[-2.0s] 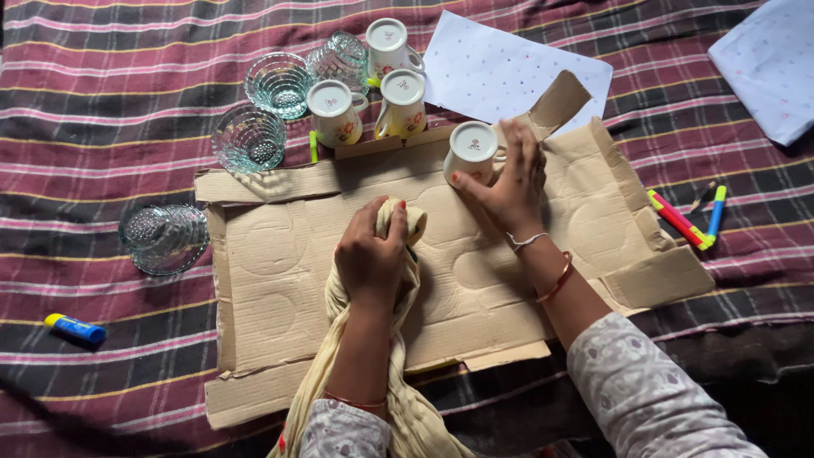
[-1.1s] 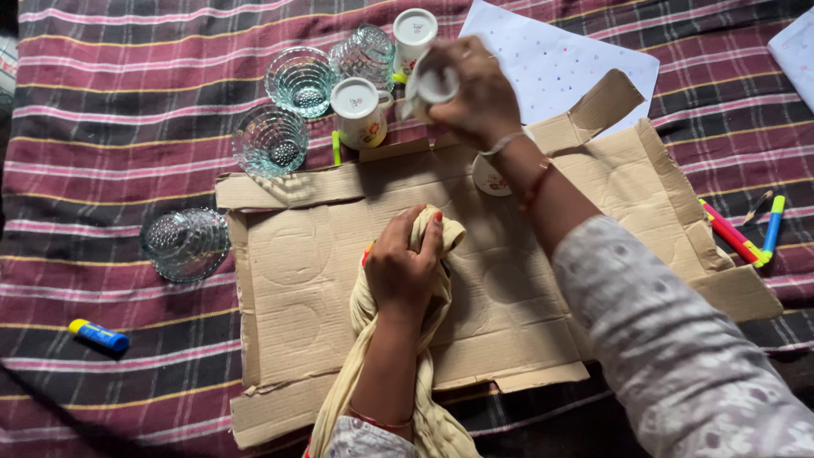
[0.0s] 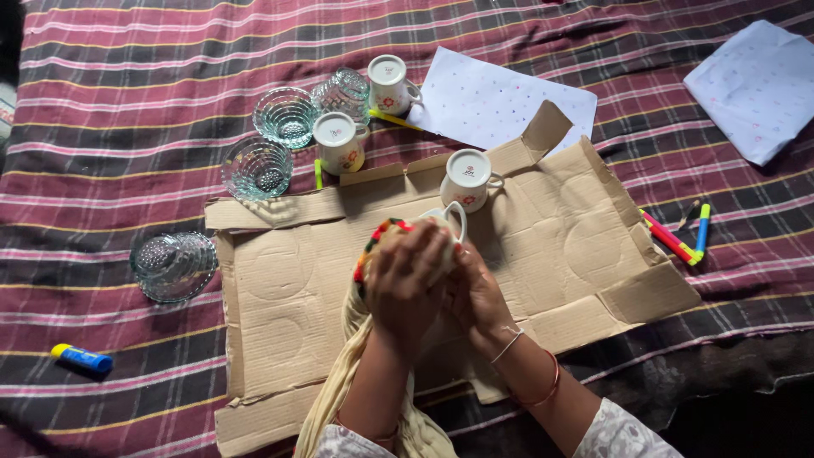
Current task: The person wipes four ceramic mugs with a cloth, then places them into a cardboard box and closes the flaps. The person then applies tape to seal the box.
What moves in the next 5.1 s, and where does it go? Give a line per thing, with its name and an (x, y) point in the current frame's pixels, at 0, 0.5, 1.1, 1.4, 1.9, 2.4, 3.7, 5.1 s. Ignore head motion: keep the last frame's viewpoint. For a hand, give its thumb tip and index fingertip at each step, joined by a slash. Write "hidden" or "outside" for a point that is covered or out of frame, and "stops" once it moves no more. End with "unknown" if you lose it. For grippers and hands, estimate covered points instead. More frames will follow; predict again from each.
white floral ceramic mug: (440, 232) (433, 242) (446, 239) (456, 247) (465, 235) (462, 236) (451, 244) (439, 260)
cream cloth with colorful trim: (362, 321) (360, 320) (374, 321) (366, 325) (357, 326) (360, 324) (362, 325) (395, 353)
left hand: (444, 258)/(443, 233) (415, 237)/(396, 207) (405, 234)/(383, 205) (421, 245)/(410, 216) (447, 261)/(415, 228) (442, 249)/(418, 221) (418, 238)/(394, 208) (429, 272)/(433, 253)
right hand: (462, 248)/(444, 231) (448, 249)/(436, 236) (472, 239)/(433, 251) (484, 245)/(435, 249) (497, 238)/(451, 238) (489, 239)/(450, 239) (483, 235)/(439, 254) (475, 243)/(441, 265)

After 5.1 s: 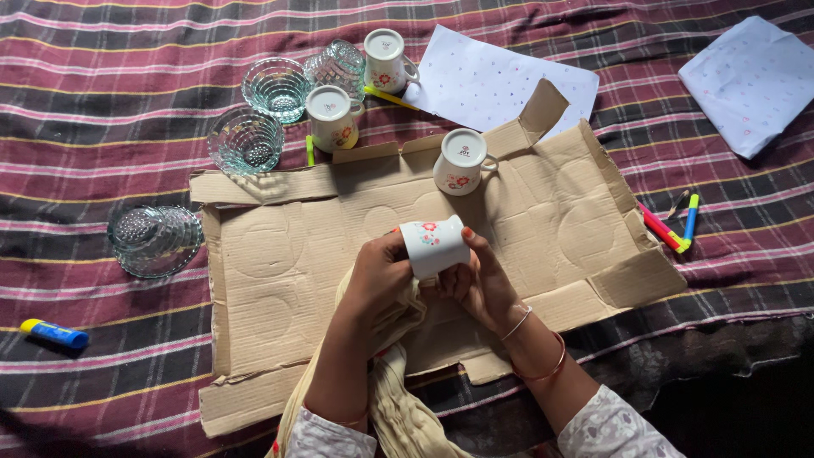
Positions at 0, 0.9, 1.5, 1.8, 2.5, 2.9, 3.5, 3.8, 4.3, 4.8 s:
white floral ceramic mug: (434, 246) (440, 190) (374, 199) stops
white floral ceramic mug: (332, 118) (332, 118) (332, 118) (332, 118) (321, 113) (322, 79) (453, 246) (450, 245) (444, 252) (417, 258)
cream cloth with colorful trim: (388, 337) (358, 332) (350, 328) (345, 327) (331, 313) (333, 317) (322, 338) (346, 342) (349, 343) (380, 352)
left hand: (424, 257)/(428, 238) (322, 232)/(320, 224) (305, 225)/(302, 214) (282, 227)/(278, 211) (271, 221)/(272, 206) (274, 221)/(275, 205) (380, 247)/(362, 227) (445, 263)/(432, 245) (451, 265)/(445, 254) (378, 233)/(395, 241)
right hand: (472, 229)/(435, 250) (465, 175)/(450, 187) (344, 207)/(390, 181) (349, 193)/(392, 171) (315, 133)/(297, 72) (302, 105)/(307, 28) (491, 225)/(445, 232) (481, 234)/(445, 233) (474, 239)/(448, 236) (420, 318)/(431, 225)

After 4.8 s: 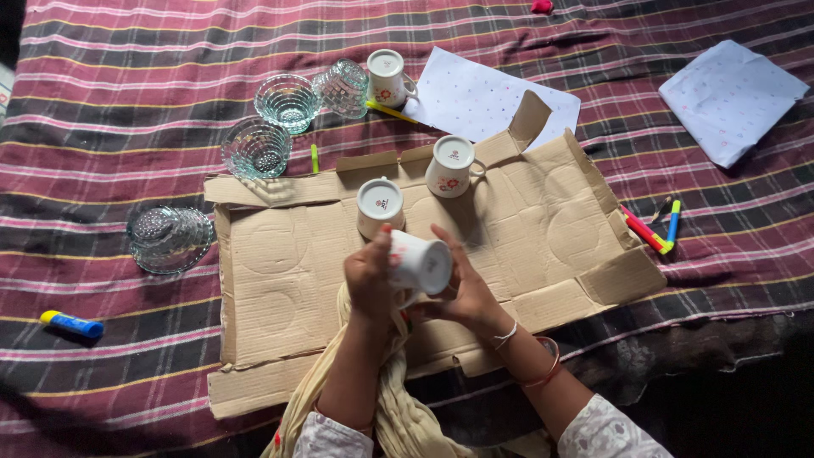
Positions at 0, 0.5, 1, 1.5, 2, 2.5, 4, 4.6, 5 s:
white floral ceramic mug: (418, 262) (447, 260) (456, 256) (452, 253) (447, 249) (450, 262) (467, 258) (464, 256) (465, 243)
cream cloth with colorful trim: (382, 350) (370, 344) (357, 327) (362, 321) (364, 322) (362, 319) (366, 318) (365, 320) (373, 316)
left hand: (382, 236)/(398, 244) (383, 240)/(392, 241) (424, 251)/(420, 229) (458, 275)/(442, 247) (456, 279)/(449, 266) (429, 261)/(411, 245) (408, 250)/(370, 232) (451, 268)/(441, 232) (482, 296)/(489, 267)
right hand: (421, 315)/(432, 229) (439, 277)/(447, 227) (439, 284)/(453, 237) (444, 267)/(452, 227) (442, 266)/(455, 228) (435, 277)/(463, 233) (482, 245)/(472, 224) (483, 243)/(467, 217) (497, 237)/(471, 223)

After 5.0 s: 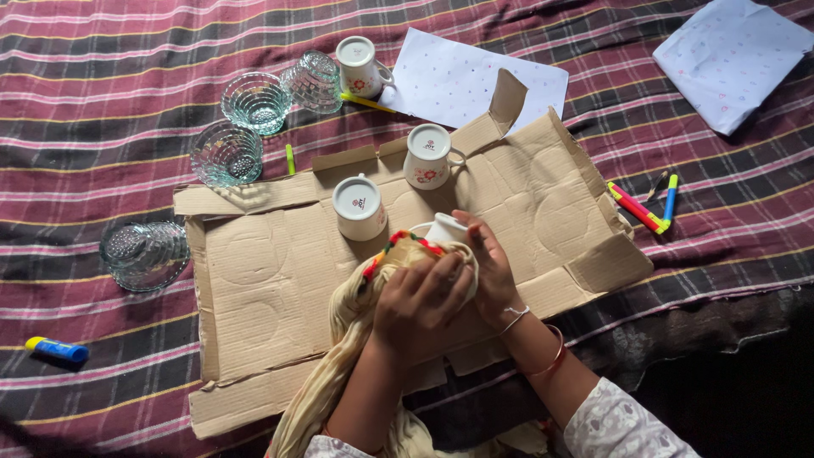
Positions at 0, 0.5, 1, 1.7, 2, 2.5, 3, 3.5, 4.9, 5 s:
white floral ceramic mug: (446, 238) (458, 234) (465, 236) (452, 240) stops
white floral ceramic mug: (359, 66) (359, 66) (359, 66) (359, 66) (359, 66) (356, 62) (376, 95) (386, 281) stops
cream cloth with colorful trim: (350, 324) (333, 333) (331, 337) (345, 333) (337, 319) (330, 301) (337, 320) (346, 343) (346, 382) (348, 379)
left hand: (464, 294)/(469, 264) (414, 271)/(405, 253) (401, 266)/(384, 247) (303, 270)/(290, 254) (293, 270)/(280, 253) (306, 263)/(299, 248) (301, 262)/(293, 247) (303, 268)/(294, 253) (359, 301)/(350, 273) (339, 298)/(317, 261)
right hand: (479, 229)/(454, 214) (497, 221)/(481, 204) (462, 241)/(481, 196) (410, 14)/outside (354, 58)/(354, 6) (351, 77)/(348, 18) (388, 128)/(403, 42) (384, 304)/(382, 222) (374, 300)/(389, 248) (370, 306)/(390, 249)

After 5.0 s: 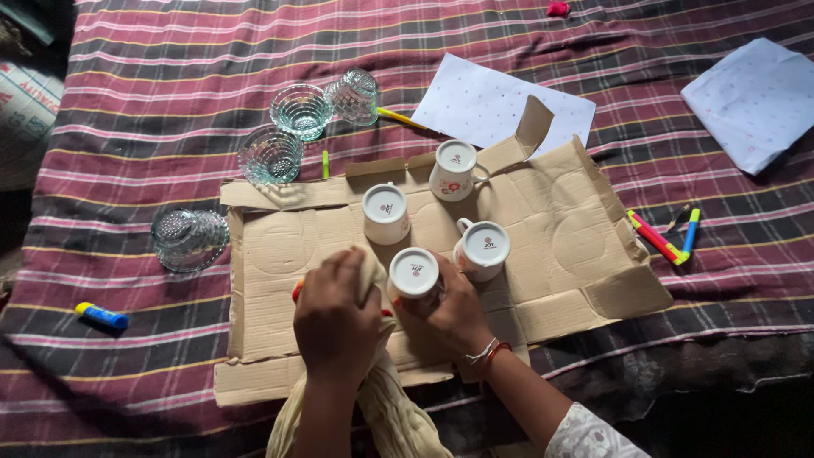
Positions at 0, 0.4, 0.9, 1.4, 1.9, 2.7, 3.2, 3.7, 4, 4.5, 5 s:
white floral ceramic mug: (413, 277) (426, 274) (433, 279) (434, 270) (439, 289) (418, 287) (412, 316) (441, 277) (440, 283) (457, 273) (449, 273)
cream cloth with colorful trim: (375, 363) (342, 348) (342, 343) (351, 335) (346, 343) (345, 353) (356, 362) (355, 344) (351, 343) (340, 350) (337, 373)
left hand: (374, 288)/(358, 252) (399, 276)/(379, 240) (416, 296)/(403, 254) (447, 332)/(441, 303) (425, 314)/(410, 290) (417, 281)/(408, 289) (326, 267)/(347, 264) (449, 306)/(440, 277) (416, 265)/(397, 244) (416, 273)/(390, 239) (367, 301)/(352, 267)
right hand: (400, 301)/(423, 251) (421, 286)/(425, 257) (458, 261)/(425, 257) (465, 255)/(408, 270) (461, 261)/(414, 273) (443, 283)/(424, 271) (436, 314)/(414, 279) (463, 280)/(426, 283) (465, 275)/(425, 291) (487, 268)/(439, 283) (482, 268)/(432, 280)

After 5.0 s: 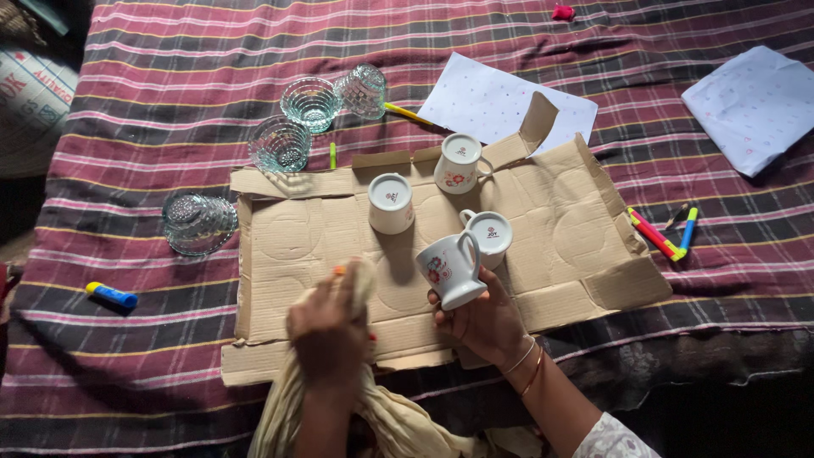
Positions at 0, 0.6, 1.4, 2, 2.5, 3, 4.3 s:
white floral ceramic mug: (450, 268) (447, 268) (408, 270) (410, 254) (407, 250) (417, 246) (412, 245)
cream cloth with colorful trim: (337, 363) (231, 389) (207, 351) stops
flattened cardboard box: (435, 257) (435, 257) (435, 257) (444, 243) stops
left hand: (368, 294)/(355, 260) (200, 312)/(153, 291) (276, 295)/(244, 275) (283, 273)/(252, 248) (286, 270)/(249, 242) (452, 268)/(399, 216) (434, 267)/(384, 221)
right hand: (483, 264)/(433, 275) (459, 276)/(450, 249) (405, 289)/(409, 240) (396, 286)/(422, 215) (418, 285)/(436, 230) (483, 240)/(540, 191) (481, 266)/(491, 209)

